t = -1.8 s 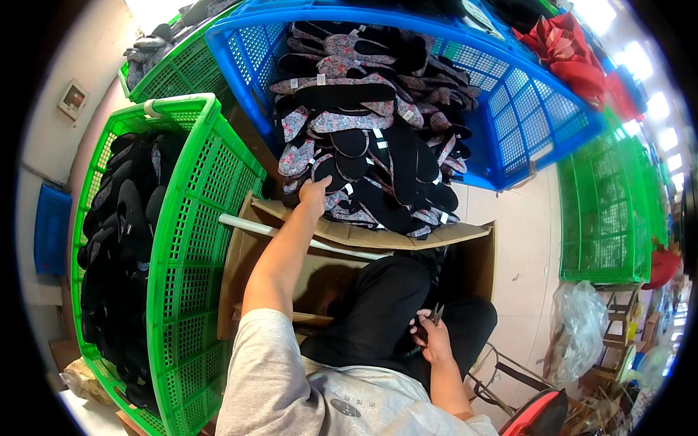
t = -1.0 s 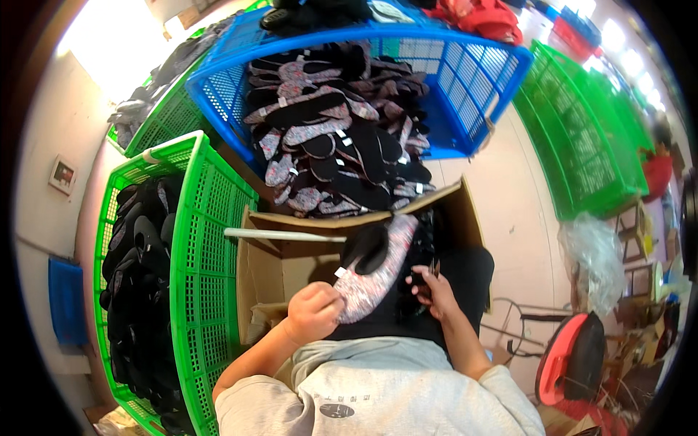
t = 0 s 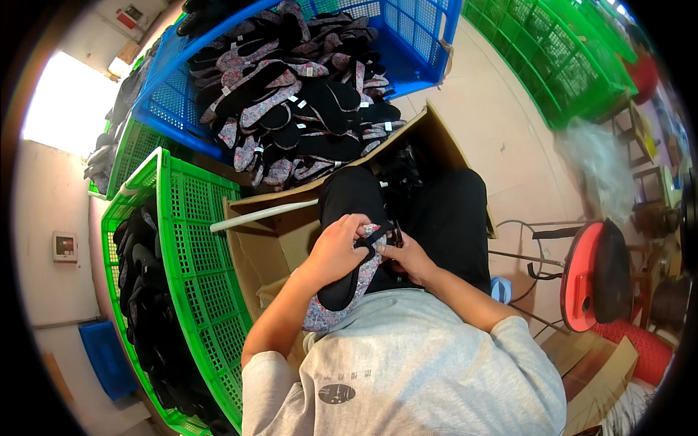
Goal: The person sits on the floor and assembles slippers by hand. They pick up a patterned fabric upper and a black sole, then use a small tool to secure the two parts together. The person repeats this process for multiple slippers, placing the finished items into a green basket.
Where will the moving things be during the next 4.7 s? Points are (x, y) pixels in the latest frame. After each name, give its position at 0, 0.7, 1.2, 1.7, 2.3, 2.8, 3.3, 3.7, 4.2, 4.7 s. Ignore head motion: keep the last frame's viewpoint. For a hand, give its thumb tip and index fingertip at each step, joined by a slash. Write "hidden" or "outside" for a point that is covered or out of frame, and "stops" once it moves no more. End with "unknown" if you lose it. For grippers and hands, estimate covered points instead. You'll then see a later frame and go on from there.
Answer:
small thread snips: (397, 238) (394, 232) (407, 218) (408, 220) (433, 202) (381, 232) (378, 235) (378, 233) (403, 234) (400, 228)
left hand: (364, 250)/(367, 224) (367, 243)/(366, 227) (375, 246)/(371, 232) (364, 229)/(360, 232) (355, 227)/(355, 233) (361, 228)/(359, 236) (366, 227)/(364, 235) (370, 226)/(367, 233) (378, 195)/(378, 176) (377, 244)/(376, 240)
right hand: (378, 249)/(380, 241) (374, 242)/(375, 236) (387, 222)/(380, 224) (388, 224)/(380, 225) (421, 200)/(411, 198) (385, 241)/(386, 232) (383, 242)/(386, 234) (384, 239)/(388, 233) (392, 245)/(390, 231) (390, 232)/(392, 226)

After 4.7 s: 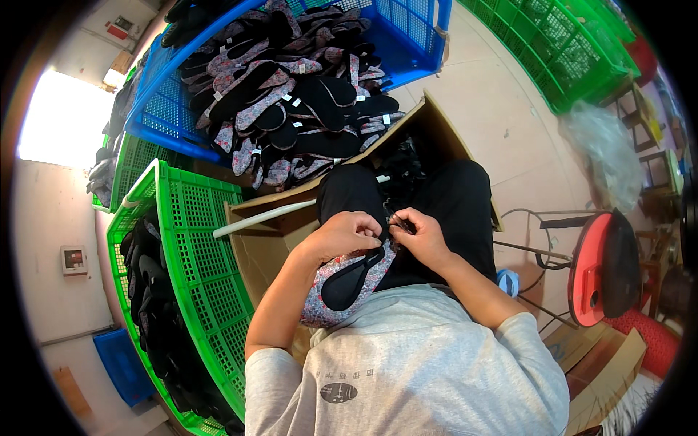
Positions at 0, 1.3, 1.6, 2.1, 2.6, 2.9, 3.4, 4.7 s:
small thread snips: (401, 226) (402, 241) (402, 242) (403, 241) (406, 239) (406, 240) (400, 238) (397, 234)
left hand: (378, 244)/(377, 240) (375, 222)/(375, 222) (372, 213)/(373, 215) (358, 197)/(361, 194) (387, 242)/(383, 240) (387, 228)/(382, 228) (390, 222)/(386, 223) (392, 219)/(390, 221)
right hand: (392, 230)/(393, 223) (401, 248)/(397, 241) (398, 249)/(397, 243) (397, 247)/(397, 244) (403, 241)/(399, 239) (403, 243)/(398, 240) (393, 245)/(395, 243) (392, 236)/(393, 238)

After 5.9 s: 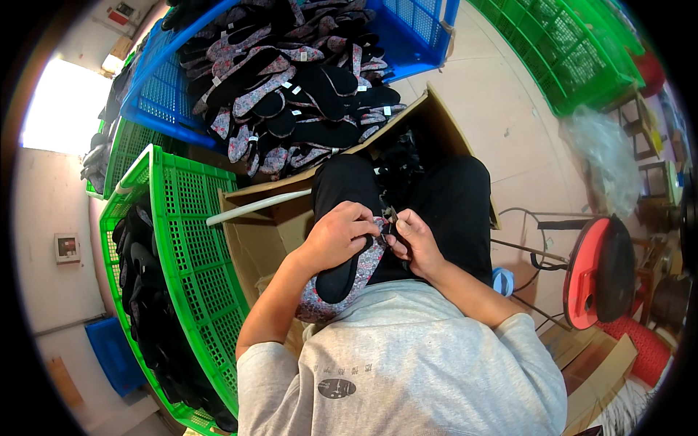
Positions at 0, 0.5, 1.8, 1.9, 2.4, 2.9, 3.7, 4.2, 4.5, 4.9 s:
floral and black fabric slipper: (345, 275) (346, 259) (355, 259) (354, 259) (355, 258) (356, 256) (351, 260) (357, 255) (358, 265) (360, 278)
small thread snips: (394, 219) (387, 218) (386, 223) (390, 220) (408, 200) (409, 200) (398, 199) (392, 198) (402, 212) (399, 238)
left hand: (366, 241)/(375, 235) (351, 218)/(353, 209) (360, 214)/(360, 209) (360, 214)/(360, 210) (356, 215)/(357, 205) (356, 215)/(357, 203) (354, 215)/(353, 196) (362, 212)/(368, 189) (363, 225)/(371, 208) (367, 256)/(369, 254)
right hand: (400, 220)/(397, 225) (387, 219)/(384, 217) (376, 225)/(379, 222) (382, 220)/(383, 221) (393, 207)/(392, 202) (397, 205)/(391, 186) (376, 222)/(377, 188) (387, 210)/(386, 191) (397, 224)/(387, 207) (391, 259)/(382, 253)

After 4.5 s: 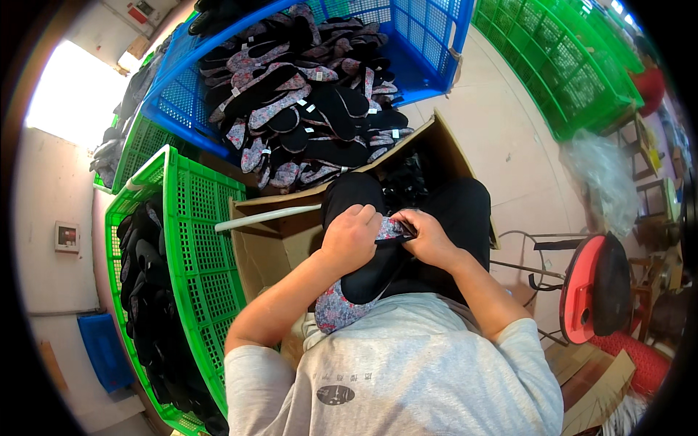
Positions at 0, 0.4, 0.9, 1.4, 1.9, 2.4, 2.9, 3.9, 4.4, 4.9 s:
floral and black fabric slipper: (363, 276) (365, 288) (381, 279) (365, 276) (373, 273) stops
small thread snips: (407, 228) (404, 251) (405, 236) (406, 224) (425, 222) (399, 224) (392, 236) (389, 232) (392, 231) (403, 223)
left hand: (370, 238)/(378, 223) (373, 267)/(375, 265) (376, 259)/(391, 253) (373, 237)/(376, 227) (380, 244)/(370, 241) (382, 240)/(372, 228) (379, 239)/(377, 229) stops
right hand: (402, 240)/(393, 223) (396, 271)/(387, 265) (378, 236)/(371, 247) (390, 223)/(388, 228) (411, 221)/(397, 212) (402, 227)/(396, 218) (390, 246)/(393, 229) (389, 240)/(392, 229) (391, 237)/(391, 228) (388, 230)/(392, 217)

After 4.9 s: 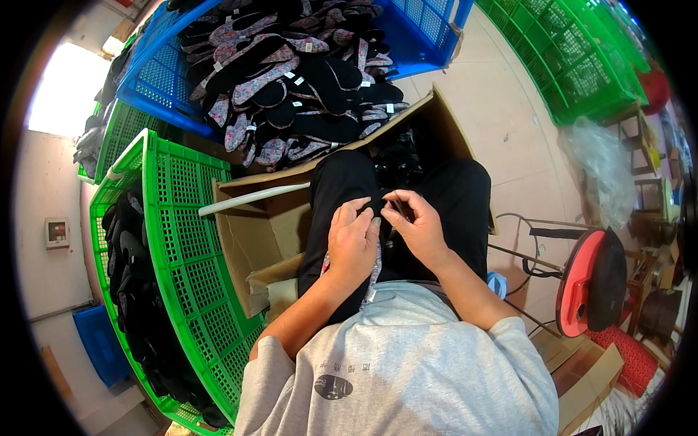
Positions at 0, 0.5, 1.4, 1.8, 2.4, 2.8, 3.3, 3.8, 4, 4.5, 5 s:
floral and black fabric slipper: (371, 259) (355, 253) (327, 232) (318, 225) (347, 193) (334, 206) (330, 213) (326, 218) (326, 215) (334, 222) (328, 223)
small thread snips: (400, 208) (433, 176) (381, 240) (375, 245) (412, 225) (395, 247) (380, 257) (377, 260) (382, 257) (368, 234) (427, 199)
left hand: (376, 222)/(373, 213) (351, 209)/(349, 199) (291, 201)/(310, 192) (280, 200)/(294, 187) (285, 208)/(287, 201) (322, 215)/(315, 207) (312, 212)/(307, 211) (311, 215)/(304, 221) (301, 219)/(296, 220) (312, 222)/(306, 225) (293, 213)/(293, 216)
right hand: (383, 215)/(388, 201) (421, 181)/(421, 186) (380, 240)/(369, 237) (364, 257)/(359, 250) (388, 235)/(395, 219) (374, 254)/(376, 231) (368, 266)/(357, 246) (364, 271)/(355, 249) (366, 272)/(359, 245) (351, 244)/(353, 232) (407, 199)/(413, 205)

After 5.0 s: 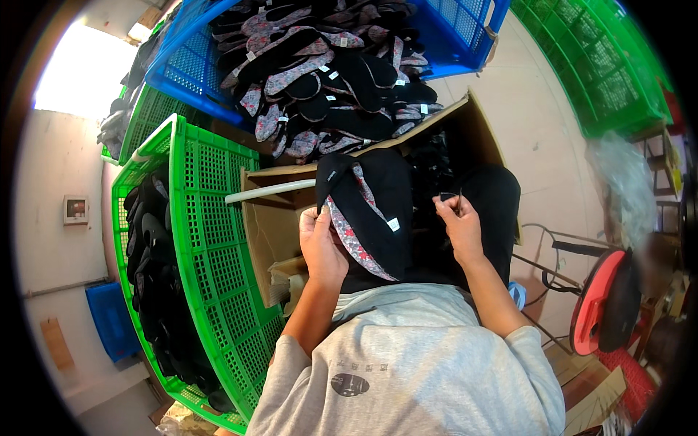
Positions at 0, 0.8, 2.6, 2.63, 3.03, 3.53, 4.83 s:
floral and black fabric slipper: (358, 220) (350, 219) (435, 231) (433, 235) (415, 247) (407, 241) (385, 217)
small thread snips: (457, 204) (424, 232) hidden hidden hidden (436, 217) (422, 206)
left hand: (323, 207)/(323, 211) (319, 204)/(336, 191) (401, 206)/(406, 214) (400, 209)/(403, 217) (393, 225)/(389, 228) (396, 215)/(394, 206) (366, 238)/(360, 245)
right hand: (438, 202)/(443, 209) (415, 246)/(413, 218) (440, 247)/(445, 224) (438, 251)/(443, 228) (420, 249)/(424, 237) (414, 224)/(418, 225) (398, 203)/(399, 203)

